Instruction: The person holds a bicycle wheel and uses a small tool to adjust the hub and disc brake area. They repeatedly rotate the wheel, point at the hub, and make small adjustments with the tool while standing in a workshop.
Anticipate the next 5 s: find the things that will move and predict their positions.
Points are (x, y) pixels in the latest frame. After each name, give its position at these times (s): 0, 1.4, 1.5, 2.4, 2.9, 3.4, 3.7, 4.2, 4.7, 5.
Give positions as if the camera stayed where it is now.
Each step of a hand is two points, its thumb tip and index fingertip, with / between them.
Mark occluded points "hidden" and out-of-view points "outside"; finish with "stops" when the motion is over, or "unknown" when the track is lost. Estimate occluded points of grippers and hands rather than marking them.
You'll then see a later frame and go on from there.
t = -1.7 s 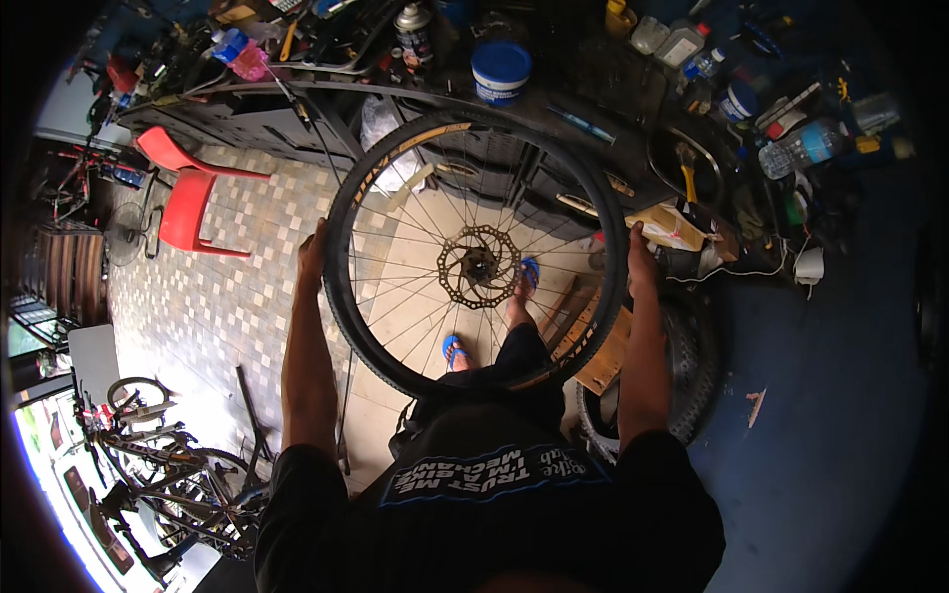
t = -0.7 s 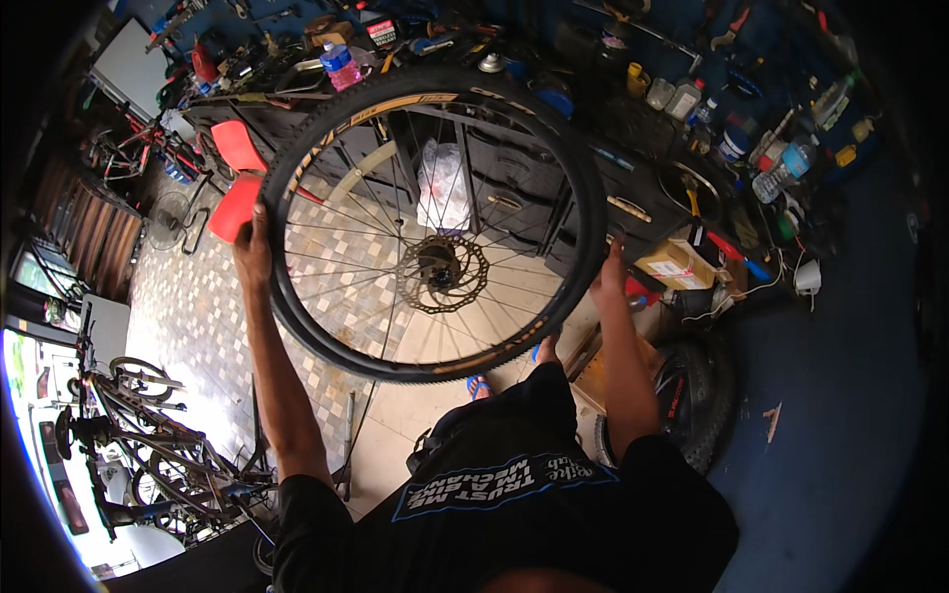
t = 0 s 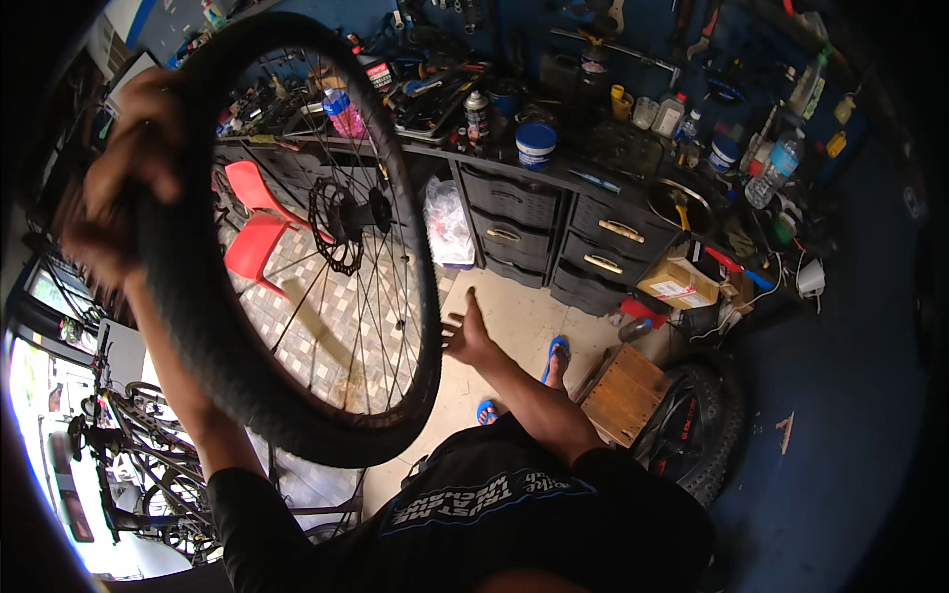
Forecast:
black bicycle wheel with disc rotor: (338, 219) (433, 172) (435, 170) (455, 133) stops
slim blue and black tube-shaped tool: (596, 179) (599, 165) (599, 167) (563, 132) (537, 128) stops
left hand: (88, 252)/(176, 162) (255, 168)/(224, 161) (257, 164)/(223, 158) (299, 117)/(258, 109) (299, 123)/(257, 116) (299, 126)/(256, 122) stops
right hand: (473, 289)/(450, 315) (603, 189)/(606, 177) (604, 189)/(607, 176) (571, 169)/(573, 159) (538, 158)/(546, 156) (530, 159)/(540, 156) stops

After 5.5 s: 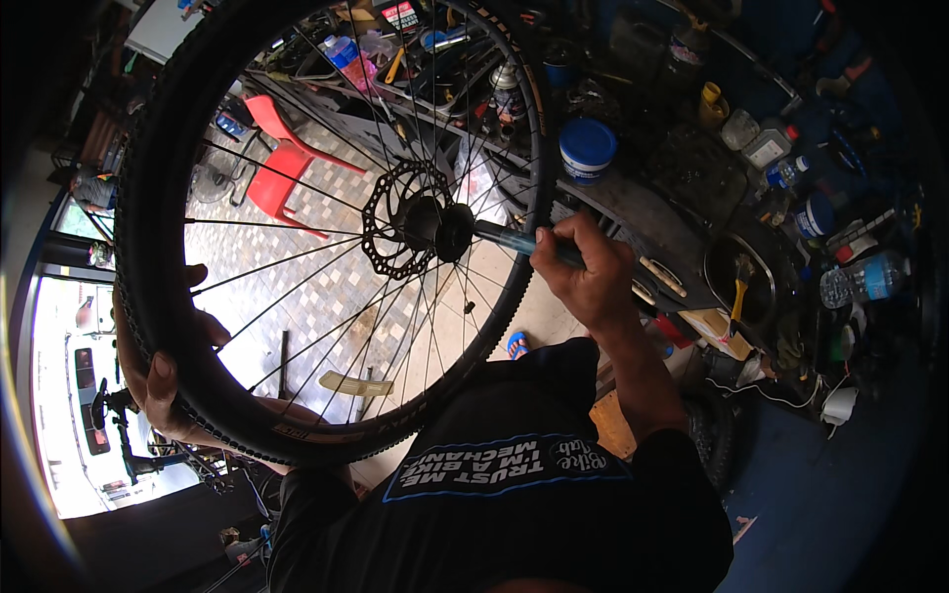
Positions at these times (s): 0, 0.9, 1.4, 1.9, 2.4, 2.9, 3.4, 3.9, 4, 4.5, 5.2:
slim blue and black tube-shaped tool: (529, 245) (557, 263) (662, 234) (680, 225) stops
left hand: (161, 357)/(142, 264) (164, 356)/(148, 265) (153, 354)/(150, 260) (154, 355)/(142, 265) (156, 359)/(139, 266) (157, 354)/(143, 278) (158, 353)/(152, 278) (145, 353)/(146, 285) (156, 360)/(157, 276) (146, 356)/(142, 281) (150, 355)/(137, 282)
right hand: (537, 236)/(554, 239) (568, 252)/(586, 257) (660, 241)/(677, 235) (520, 298)/(499, 258) (490, 285)/(470, 241) (469, 289)/(468, 237) (471, 278)/(456, 248) (541, 238)/(462, 230) (549, 248)/(471, 229) (511, 295)/(467, 246) (486, 293)/(462, 237)

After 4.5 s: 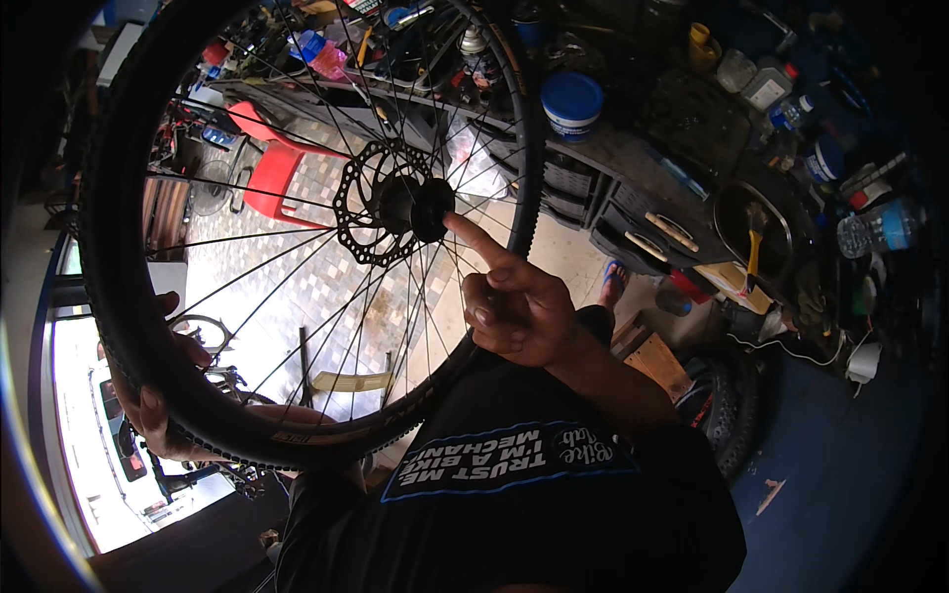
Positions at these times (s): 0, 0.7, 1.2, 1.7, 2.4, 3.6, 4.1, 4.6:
left hand: (146, 388)/(135, 316) (147, 388)/(129, 319) (155, 387)/(127, 316) (102, 247)/(88, 211) (104, 257)/(92, 227) (148, 381)/(146, 303) (162, 391)/(153, 324) (161, 394)/(143, 317)
right hand: (497, 274)/(447, 225) (470, 274)/(442, 215) (443, 294)/(443, 212) (462, 268)/(440, 217) (488, 240)/(449, 211) (491, 285)/(475, 247) (683, 125)/(688, 123) (688, 124)/(686, 117)

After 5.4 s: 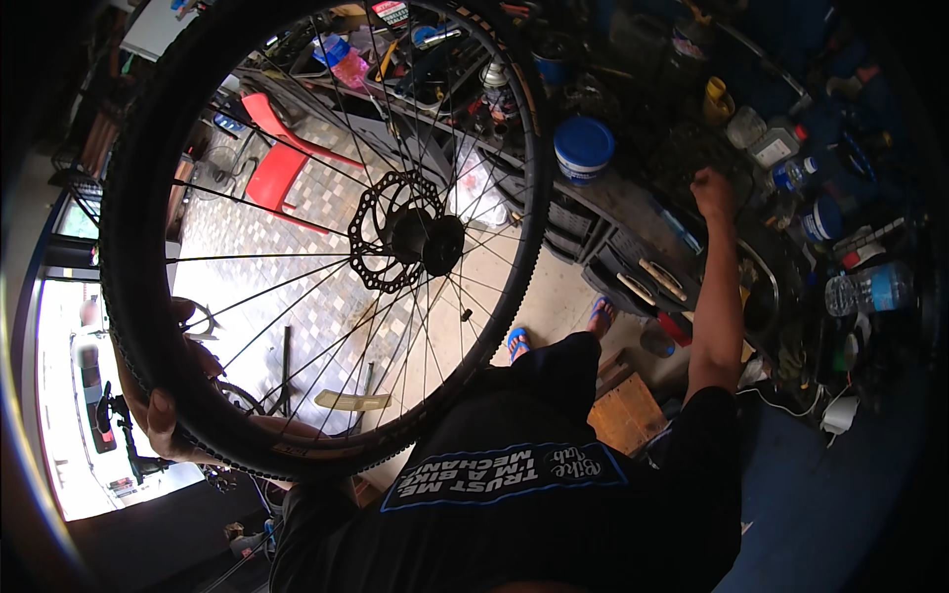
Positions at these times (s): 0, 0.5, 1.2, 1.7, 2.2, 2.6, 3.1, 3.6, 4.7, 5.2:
left hand: (161, 389)/(143, 306) (162, 385)/(147, 300) (161, 390)/(153, 305) (164, 387)/(154, 304) (163, 382)/(154, 310) (155, 382)/(155, 304) (165, 393)/(164, 322) (160, 388)/(153, 328) (164, 385)/(156, 306) (165, 381)/(156, 301)
right hand: (692, 180)/(697, 172) (486, 266)/(487, 228) (462, 266)/(449, 237) (468, 281)/(463, 255) (504, 263)/(503, 226) (720, 169)/(727, 163) (717, 171)/(723, 167) (697, 172)/(703, 170) (466, 261)/(466, 249) (454, 265)/(455, 253)

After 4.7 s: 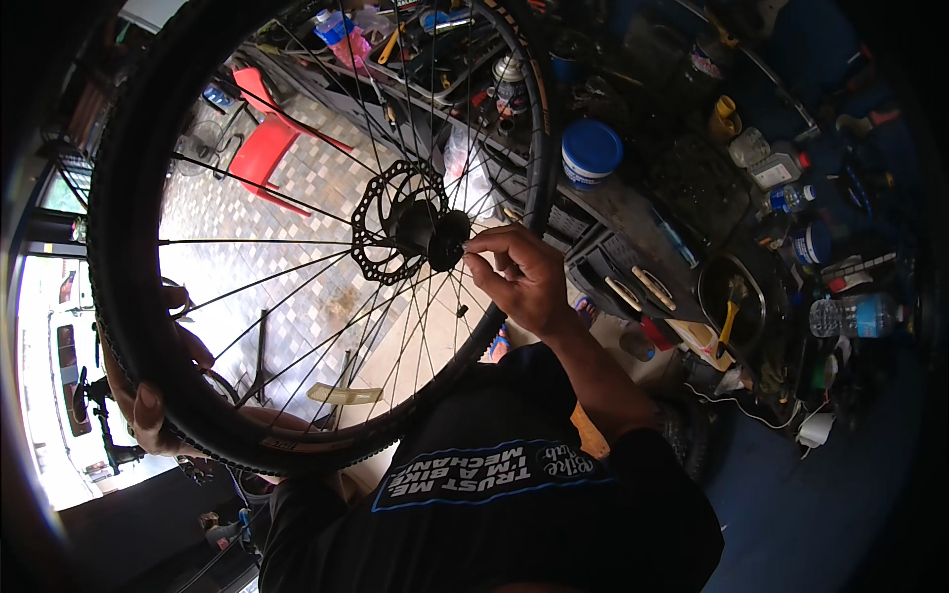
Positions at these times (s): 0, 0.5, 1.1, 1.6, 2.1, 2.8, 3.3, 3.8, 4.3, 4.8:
left hand: (146, 391)/(135, 297) (147, 387)/(136, 292) (147, 385)/(139, 291) (146, 389)/(133, 294) (149, 389)/(129, 295) (151, 383)/(149, 314) (150, 387)/(137, 289) (151, 395)/(135, 296) (150, 391)/(137, 285) (154, 393)/(140, 287)
right hand: (469, 261)/(471, 249) (456, 264)/(459, 252) (453, 260)/(459, 248) (475, 258)/(469, 246) (466, 282)/(457, 252) (719, 193)/(721, 189) (690, 199)/(698, 201) (683, 188)/(690, 183) (473, 253)/(481, 244) (480, 245)/(485, 235)

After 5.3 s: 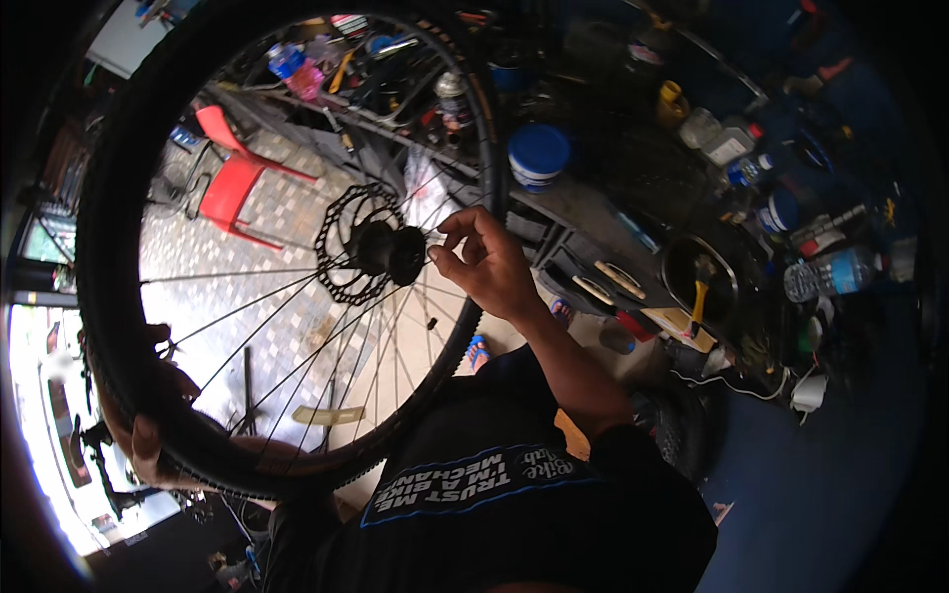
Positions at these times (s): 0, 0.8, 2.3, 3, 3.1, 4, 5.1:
left hand: (137, 420)/(120, 326) (145, 429)/(121, 343) (146, 426)/(121, 326) (139, 434)/(119, 336) (139, 428)/(119, 330) (147, 437)/(119, 337) (148, 427)/(124, 330)
right hand: (440, 251)/(452, 230) (644, 185)/(649, 179) (429, 260)/(441, 254) (663, 149)/(665, 146) (670, 162)/(674, 159) (532, 211)/(543, 201) (425, 256)/(438, 242)

